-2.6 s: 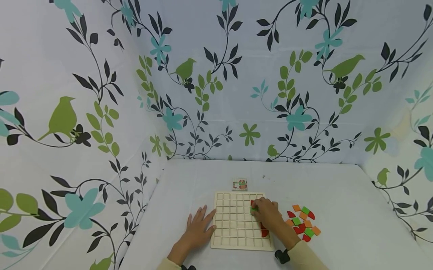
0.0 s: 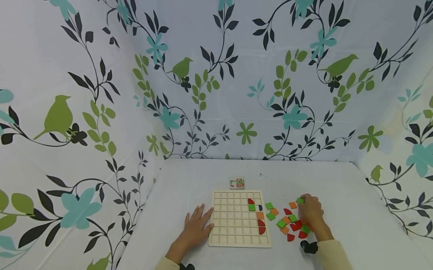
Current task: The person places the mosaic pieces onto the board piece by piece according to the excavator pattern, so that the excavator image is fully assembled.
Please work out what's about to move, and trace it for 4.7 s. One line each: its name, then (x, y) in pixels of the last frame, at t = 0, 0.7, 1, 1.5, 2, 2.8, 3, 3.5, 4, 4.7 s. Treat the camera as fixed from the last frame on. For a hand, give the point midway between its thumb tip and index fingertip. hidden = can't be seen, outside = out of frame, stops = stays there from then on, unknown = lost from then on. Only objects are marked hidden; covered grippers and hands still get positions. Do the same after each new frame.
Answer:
green square tile: (300, 201) (280, 197) (259, 205) (253, 214) stops
orange square tile: (293, 205) (293, 205) (293, 205) (293, 205) (293, 205) (293, 205) (293, 205) (282, 200) (276, 200) (278, 206)
right hand: (296, 200) (275, 197) (254, 206) (248, 217) (248, 216) (284, 208) (285, 208) (277, 201) (271, 200) (271, 206)

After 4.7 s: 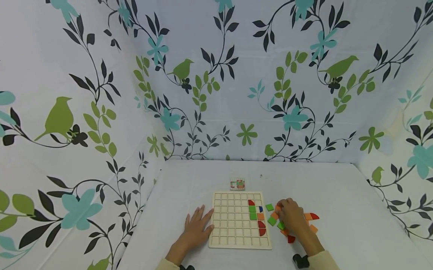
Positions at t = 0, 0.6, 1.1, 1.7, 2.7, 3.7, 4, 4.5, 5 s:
orange square tile: (278, 208) (254, 224) stops
green square tile: (269, 207) (269, 207) (269, 207) (269, 207) (272, 203) (277, 214) (260, 222) (255, 230) (254, 231)
right hand: (272, 208) (248, 223) (248, 224) (268, 213) (268, 203) (271, 214) (255, 222) (249, 230) (249, 232)

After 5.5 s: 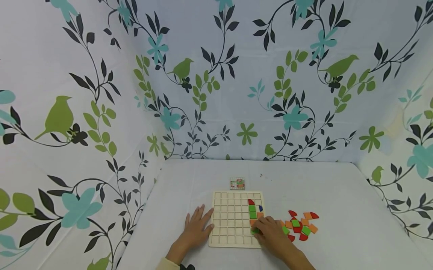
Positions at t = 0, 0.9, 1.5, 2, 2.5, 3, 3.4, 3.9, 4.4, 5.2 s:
green square tile: (296, 223) (298, 221) (300, 220) (298, 207) (284, 197) (250, 196) (244, 202) stops
red quarter-circle tile: (292, 213) (292, 213) (292, 213) (292, 213) (292, 213) (292, 213) (292, 213) (292, 213) (288, 210) (283, 207)
right hand: (249, 233) (274, 219) (294, 219) (292, 206) (279, 196) (245, 195) (239, 202) (240, 203) (266, 203) (277, 208)

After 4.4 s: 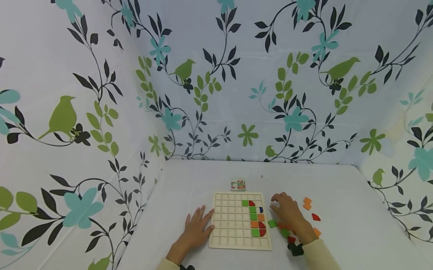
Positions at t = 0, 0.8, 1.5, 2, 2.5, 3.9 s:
red quarter-circle tile: (286, 209) (283, 207) (278, 204) (269, 199) (248, 206) (245, 209)
right hand: (266, 204) (277, 209) (273, 204) (263, 199) (244, 206) (241, 211)

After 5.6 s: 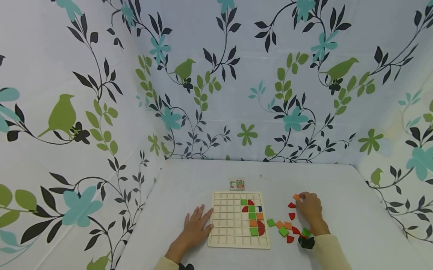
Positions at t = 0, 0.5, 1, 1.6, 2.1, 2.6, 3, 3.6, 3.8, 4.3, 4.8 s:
orange square tile: (296, 197) (284, 196) (274, 201) (258, 208) (245, 215) stops
orange square tile: (305, 207) (305, 207) (305, 207) (305, 207) (305, 207) (305, 207) (305, 207) (305, 207) (305, 207) (299, 204) (288, 202)
right hand: (295, 198) (279, 196) (270, 200) (252, 208) (239, 218) (239, 218) (258, 208) (304, 213) (302, 209) (293, 203) (281, 202)

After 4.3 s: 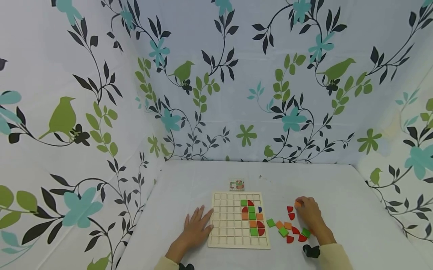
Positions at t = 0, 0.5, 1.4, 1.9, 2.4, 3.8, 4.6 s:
orange square tile: (298, 204) (287, 202) (245, 223) stops
orange square tile: (279, 225) (279, 225) (279, 225) (279, 225) (279, 225) (279, 225) (287, 219)
right hand: (292, 203) (281, 202) (241, 223) (240, 225) (247, 223) (278, 224) (281, 219)

